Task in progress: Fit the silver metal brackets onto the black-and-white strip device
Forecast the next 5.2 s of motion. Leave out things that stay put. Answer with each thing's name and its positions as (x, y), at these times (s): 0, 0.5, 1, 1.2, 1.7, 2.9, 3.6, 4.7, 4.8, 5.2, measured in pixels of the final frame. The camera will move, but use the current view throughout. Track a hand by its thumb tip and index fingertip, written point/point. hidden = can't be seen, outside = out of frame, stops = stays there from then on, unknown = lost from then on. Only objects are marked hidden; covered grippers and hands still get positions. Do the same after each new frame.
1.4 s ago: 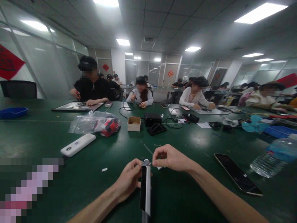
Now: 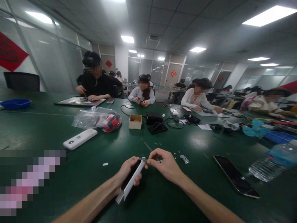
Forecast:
black-and-white strip device: (132, 180) (138, 179) (141, 179) (142, 179) (145, 182) stops
left hand: (141, 157)/(141, 161) (141, 155)/(138, 160) (142, 156)/(139, 160) (143, 156)/(139, 160) (141, 163)/(140, 165) (137, 164)/(139, 164) (139, 164)/(141, 164) stops
right hand: (146, 161)/(149, 161) (149, 161)/(147, 162) (150, 161)/(149, 162) (150, 161)/(149, 162) (151, 163)/(150, 164) (151, 163)/(151, 164) (151, 163)/(150, 164) (151, 161)/(150, 160) (155, 156)/(154, 155) (177, 146)/(175, 147)

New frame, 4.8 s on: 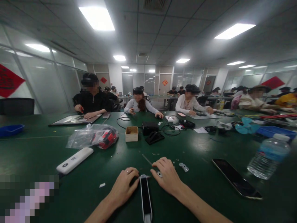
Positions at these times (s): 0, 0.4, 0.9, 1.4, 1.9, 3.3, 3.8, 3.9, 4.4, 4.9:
right hand: (153, 170)/(153, 168) (175, 155)/(173, 157) (173, 166)/(172, 168) (172, 168)/(173, 170) (171, 165)/(173, 169) (155, 178)/(152, 178) (153, 179)/(153, 179) (153, 179)/(153, 179) stops

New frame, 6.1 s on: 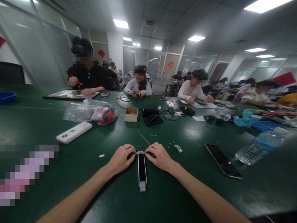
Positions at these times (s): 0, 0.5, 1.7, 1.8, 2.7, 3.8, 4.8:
right hand: (146, 154)/(145, 153) (151, 152)/(151, 149) (170, 148)/(170, 151) (169, 148)/(170, 151) (167, 149)/(168, 150) (166, 150)/(163, 149) (167, 149)/(159, 149)

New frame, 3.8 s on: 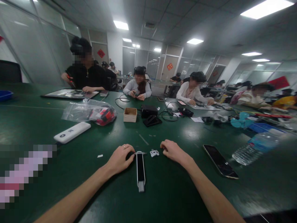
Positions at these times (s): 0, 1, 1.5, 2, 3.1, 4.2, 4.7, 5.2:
left hand: (133, 155)/(135, 154) (133, 155)/(135, 154) (133, 152)/(135, 149) (136, 157)/(138, 152) (141, 159)/(138, 160) (138, 160)/(137, 159) (133, 154)/(131, 154) (133, 156)/(131, 155)
right hand: (165, 151)/(162, 150) (165, 149)/(158, 149) (156, 154)/(146, 155) (147, 157)/(143, 163) (140, 158)/(143, 157) (142, 158)/(142, 159) (152, 153)/(145, 155) (153, 154)/(145, 154)

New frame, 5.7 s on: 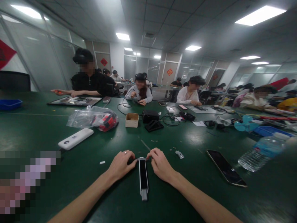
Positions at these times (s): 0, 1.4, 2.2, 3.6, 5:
silver metal bracket: hidden hidden (157, 159) (153, 162) (153, 164)
right hand: (154, 160)/(147, 160) (148, 161)/(146, 160) (161, 155)/(159, 156) (153, 161)/(155, 162) (154, 169)/(153, 165)

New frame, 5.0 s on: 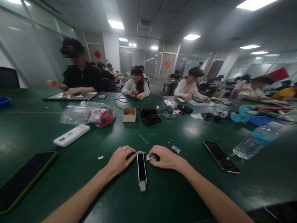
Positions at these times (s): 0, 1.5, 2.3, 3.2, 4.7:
silver metal bracket: (151, 157) (130, 155) (130, 153) stops
left hand: (135, 154)/(136, 154) (128, 149)/(131, 151) (128, 149)/(131, 150) (130, 149)/(132, 151) (134, 155)/(134, 154)
right hand: (151, 161)/(151, 158) (148, 153)/(146, 153) stops

